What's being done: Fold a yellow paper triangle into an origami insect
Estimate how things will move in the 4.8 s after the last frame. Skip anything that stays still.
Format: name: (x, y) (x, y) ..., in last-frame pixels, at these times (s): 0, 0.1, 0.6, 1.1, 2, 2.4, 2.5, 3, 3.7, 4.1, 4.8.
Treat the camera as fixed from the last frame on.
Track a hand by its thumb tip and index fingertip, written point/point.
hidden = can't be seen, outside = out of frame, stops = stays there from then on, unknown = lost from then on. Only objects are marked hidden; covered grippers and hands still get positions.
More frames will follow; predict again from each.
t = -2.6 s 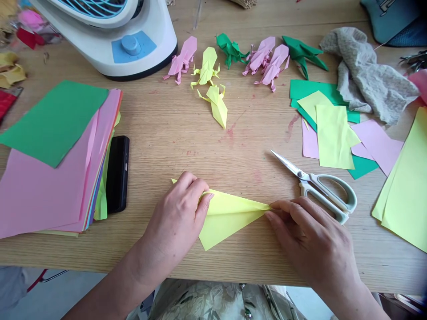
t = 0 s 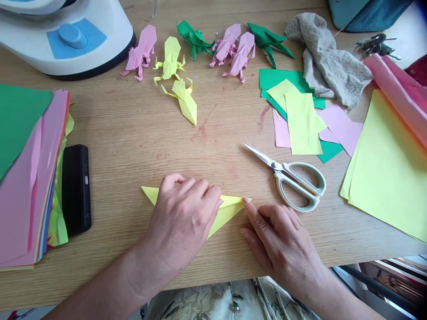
right hand: (247, 228)/(244, 200) (246, 227)/(243, 199) (247, 227)/(243, 199) (246, 227)/(244, 199) (247, 227)/(246, 199) (245, 225)/(244, 198) (246, 225)/(243, 198) (247, 225)/(245, 198) (241, 230)/(234, 202) (247, 230)/(247, 197) (235, 231)/(231, 200)

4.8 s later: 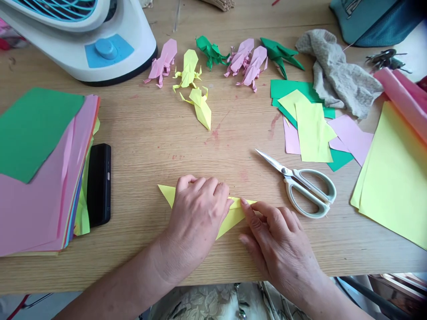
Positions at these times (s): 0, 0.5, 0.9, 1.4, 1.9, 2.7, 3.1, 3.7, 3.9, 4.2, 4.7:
left hand: (228, 195)/(223, 203) (214, 195)/(211, 204) (211, 196)/(208, 204) (211, 196)/(208, 203) (204, 194)/(203, 199) (203, 194)/(203, 200) (203, 195)/(202, 200) (203, 195)/(201, 199) (204, 195)/(202, 198) (204, 194)/(201, 199) (192, 193)/(191, 199)
right hand: (245, 232)/(242, 202) (245, 231)/(244, 202) (245, 231)/(242, 202) (246, 230)/(244, 203) (248, 229)/(245, 204) (250, 230)/(242, 206) (252, 231)/(239, 208) (242, 235)/(233, 210) (238, 237)/(228, 213) (236, 235)/(227, 210) (236, 232)/(227, 208)

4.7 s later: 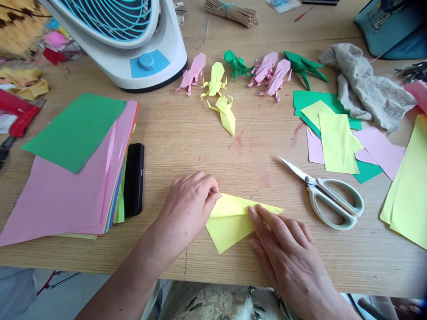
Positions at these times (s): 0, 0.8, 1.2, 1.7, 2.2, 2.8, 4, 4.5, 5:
left hand: (215, 192)/(215, 199) (212, 192)/(212, 199) (212, 192)/(213, 196) (219, 218)/(219, 199) (216, 216)/(218, 198) (222, 223)/(223, 199) (229, 238)/(237, 200) (248, 244)/(240, 205) (251, 251)/(239, 203)
right hand: (258, 234)/(250, 210) (257, 236)/(251, 210) (257, 236)/(250, 210) (257, 235)/(251, 210) (257, 234)/(250, 210) (253, 239)/(245, 213) (242, 229)/(241, 204) (245, 228)/(242, 206) (247, 230)/(242, 206)

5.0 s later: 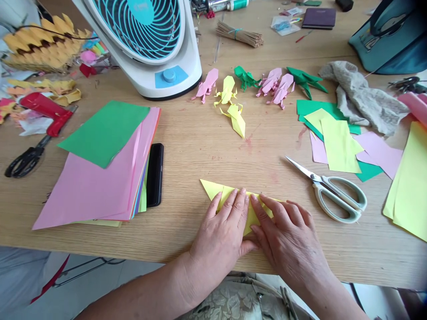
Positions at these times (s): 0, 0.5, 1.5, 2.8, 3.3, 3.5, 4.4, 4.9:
yellow paper triangle: (242, 205) (243, 206) (243, 207) (239, 208) (240, 208) (240, 208) (231, 208) (231, 206)
left hand: (262, 241)/(250, 197) (263, 247)/(248, 198) (256, 251)/(247, 199) (252, 242)/(237, 196) (251, 240)/(237, 196) (249, 238)/(236, 195) (304, 271)/(281, 203) (300, 265)/(280, 201)
right hand: (258, 220)/(253, 199) (252, 231)/(249, 201) (248, 234)/(249, 204) (267, 235)/(279, 203) (270, 233)/(277, 205) (272, 231)/(283, 203) (279, 231)/(288, 204) (277, 222)/(274, 198)

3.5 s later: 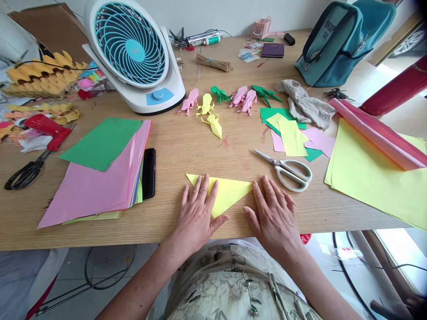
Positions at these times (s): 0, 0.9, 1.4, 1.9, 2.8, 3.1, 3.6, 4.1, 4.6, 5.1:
yellow paper triangle: (220, 192) (213, 193) (213, 191) (212, 191) (211, 190) (212, 193) (204, 211) (202, 236) (214, 176) (214, 167)
left hand: (228, 214)/(217, 182) (266, 226)/(251, 184) (264, 224)/(250, 182) (233, 209)/(215, 179) (221, 204)/(204, 177) (217, 209)/(205, 179) (202, 218)/(200, 189) (175, 243)/(189, 203) (138, 189)/(182, 178) (219, 174)/(220, 167)
right hand: (246, 206)/(254, 184) (252, 205)/(257, 184) (250, 199)/(247, 182) (249, 199)/(248, 181) (249, 199)/(247, 181) (244, 201)/(243, 180) (233, 234)/(230, 206) (246, 241)/(234, 240) (247, 185)/(245, 187) (232, 197)/(231, 180)

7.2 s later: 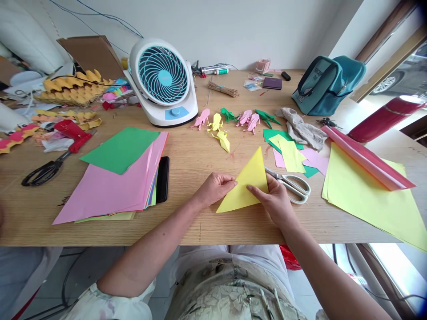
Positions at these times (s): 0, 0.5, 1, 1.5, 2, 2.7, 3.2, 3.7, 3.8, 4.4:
yellow paper triangle: (248, 186) (238, 193) (237, 194) (241, 193) (246, 196) (249, 185) (243, 187) (240, 187) (239, 188) (238, 191)
left hand: (239, 183)/(239, 194) (242, 180)/(243, 185) (242, 182)/(246, 184) (244, 187)/(245, 184) (243, 194)/(245, 189) (240, 186)/(237, 179) (238, 182)/(234, 174) (235, 176)/(230, 180) (235, 177)/(230, 182) (234, 177)/(237, 175)
right hand: (247, 189)/(249, 178) (251, 188)/(248, 186) (252, 190)/(244, 187) (250, 187)/(248, 179) (249, 186)/(252, 186) (264, 178)/(265, 178) (254, 187)/(251, 181) (254, 188)/(253, 189) (251, 190)/(249, 190) (247, 188)/(251, 198)

